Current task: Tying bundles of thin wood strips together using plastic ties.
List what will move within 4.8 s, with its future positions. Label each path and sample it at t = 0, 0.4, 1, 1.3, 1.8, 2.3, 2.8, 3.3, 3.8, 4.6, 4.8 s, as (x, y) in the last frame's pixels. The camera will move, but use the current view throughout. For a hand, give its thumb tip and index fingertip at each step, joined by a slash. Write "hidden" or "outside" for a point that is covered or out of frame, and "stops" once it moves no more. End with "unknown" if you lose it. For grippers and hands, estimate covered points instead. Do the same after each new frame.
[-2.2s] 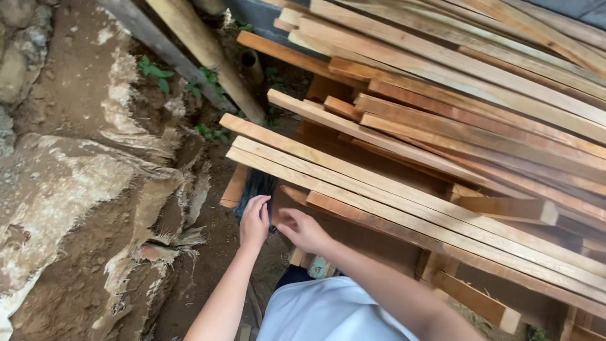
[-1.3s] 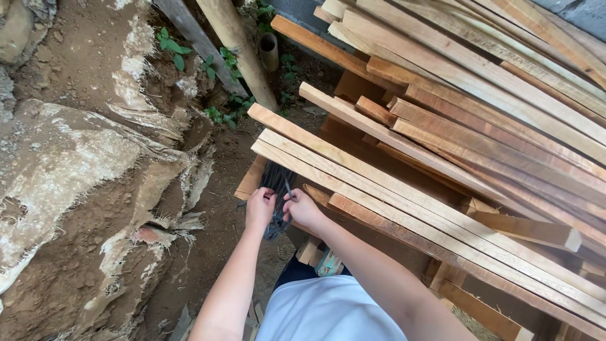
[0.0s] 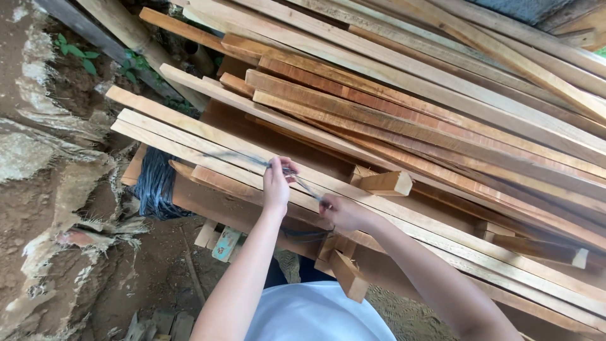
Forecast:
black plastic tie strip: (303, 186) (306, 177) (338, 214) (332, 215) (330, 235) (338, 238) (319, 220) (312, 182) (316, 172) (312, 167) (306, 175)
left hand: (273, 157)/(290, 160) (318, 202)/(321, 197) (276, 212)/(284, 206) (282, 217)/(290, 213) (296, 237)/(302, 241) (298, 246)/(301, 257) (285, 240)/(291, 239) (310, 232)/(315, 248) (325, 179)/(330, 183) (334, 153)/(328, 175) (348, 156)/(338, 176)
right hand: (327, 214)/(322, 213) (302, 178)/(298, 178) (308, 173)/(305, 174) (296, 152)/(316, 169) (334, 187)/(326, 180) (356, 227)/(346, 209) (335, 175)/(333, 178) (328, 184)/(326, 191) (325, 179)/(322, 147) (330, 183)/(329, 183) (328, 188)/(329, 190)

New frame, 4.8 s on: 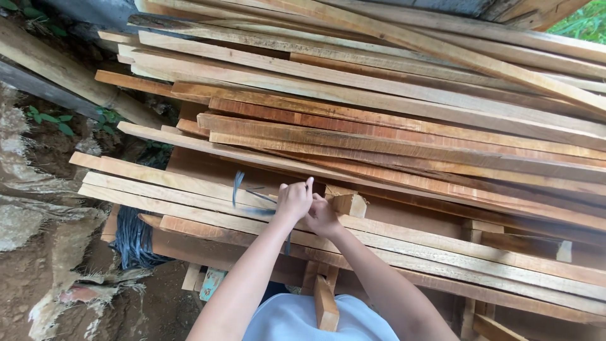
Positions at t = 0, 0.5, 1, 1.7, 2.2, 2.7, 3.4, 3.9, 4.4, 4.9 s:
black plastic tie strip: (275, 204) (301, 214) (298, 222) (296, 218) (295, 221) (300, 209) (300, 219) (303, 213) stops
left hand: (312, 178)/(307, 199) (313, 200)/(307, 191) (304, 213)/(303, 213) (299, 213)/(300, 212) (298, 210)/(298, 211) (303, 211)/(298, 221) (305, 208)/(303, 221) (304, 218)/(302, 233) (298, 219)/(300, 236) (300, 215)/(300, 233)
right hand: (300, 211)/(302, 213) (313, 199)/(306, 202) (306, 195)/(305, 198) (309, 212)/(305, 213) (301, 216)/(298, 206) (308, 191)/(303, 200) (309, 199)/(303, 205) (308, 179)/(302, 195) (305, 172)/(299, 183) (301, 182)/(302, 181)

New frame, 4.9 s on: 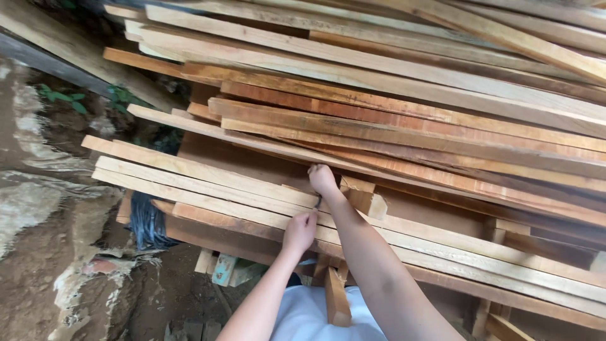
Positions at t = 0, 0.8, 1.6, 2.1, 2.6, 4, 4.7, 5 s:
black plastic tie strip: (317, 204) (319, 206) (314, 208) (311, 218) (308, 217) (305, 218) (313, 214) (312, 218)
left hand: (314, 211)/(314, 228) (317, 214)/(316, 233) (313, 218)/(314, 237) (308, 196)/(303, 209) (314, 209)/(308, 219) (312, 201)/(314, 213) (319, 208)/(314, 220) (316, 210)/(312, 220)
right hand: (314, 174)/(315, 173) (321, 176)/(316, 191) (313, 173)/(309, 183) (316, 170)/(308, 182) (314, 170)/(308, 181) (311, 174)/(305, 184) (322, 187)/(317, 202) (324, 186)/(318, 199)

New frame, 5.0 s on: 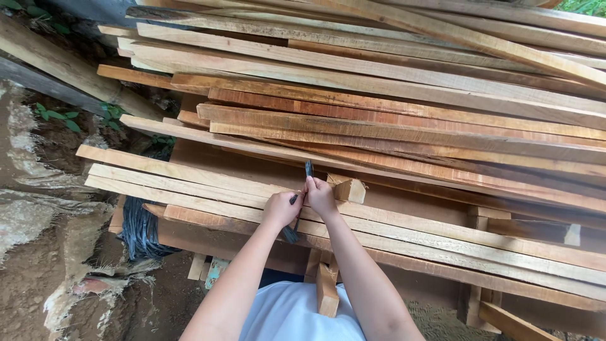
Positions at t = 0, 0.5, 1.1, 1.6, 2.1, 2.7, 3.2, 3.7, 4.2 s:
black plastic tie strip: (299, 208) (298, 202) (299, 205) (294, 210) (295, 210) (293, 219) (300, 195) (302, 203) (300, 203)
right hand: (309, 178)/(305, 191) (304, 179)/(306, 180) (302, 172)/(297, 177) (302, 172)/(296, 176) (304, 183)/(302, 186) (302, 175)/(299, 179) (301, 179)/(301, 181) (310, 182)/(312, 185) (301, 185)/(303, 185)

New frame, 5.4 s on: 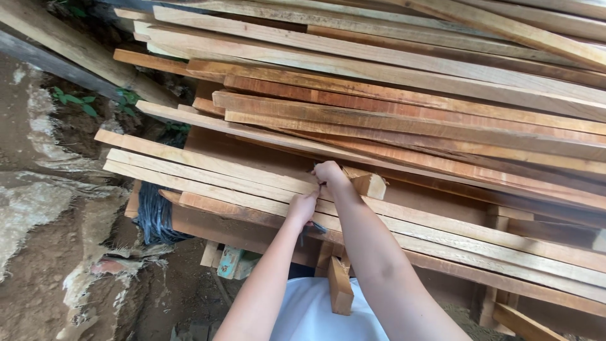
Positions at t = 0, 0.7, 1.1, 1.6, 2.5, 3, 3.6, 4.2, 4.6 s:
black plastic tie strip: (315, 201) (320, 197) (318, 193) (320, 191) (317, 182) stops
left hand: (317, 194)/(318, 205) (321, 192)/(322, 210) (318, 194)/(319, 206) (317, 195)/(320, 209) (317, 135)/(308, 137) (312, 177)/(313, 177) (317, 175)/(315, 175) stops
right hand: (316, 174)/(312, 173) (317, 164)/(315, 170) (320, 178)/(319, 182) (320, 169)/(320, 172) (317, 170)/(314, 176) (319, 167)/(315, 173) (325, 179)/(322, 171) (326, 180)/(323, 177) (326, 187)/(322, 187)

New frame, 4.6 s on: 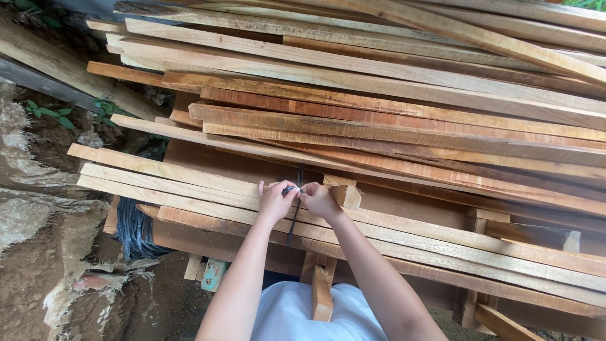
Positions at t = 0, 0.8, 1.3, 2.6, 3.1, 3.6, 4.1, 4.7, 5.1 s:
left hand: (296, 190)/(296, 190) (298, 184)/(293, 186) (302, 183)/(300, 181) (295, 170)/(295, 172) (298, 167)/(296, 169) (297, 176)/(295, 175) (302, 190)/(297, 191) (299, 191)/(297, 191) (289, 226)/(283, 206)
right hand: (304, 200)/(300, 200) (303, 195)/(299, 180) (304, 193)/(303, 190) (300, 218)/(308, 227) (301, 220)/(308, 213) (302, 180)/(299, 185) (299, 172)/(296, 177) (295, 169)/(298, 164) (293, 215)/(301, 197)

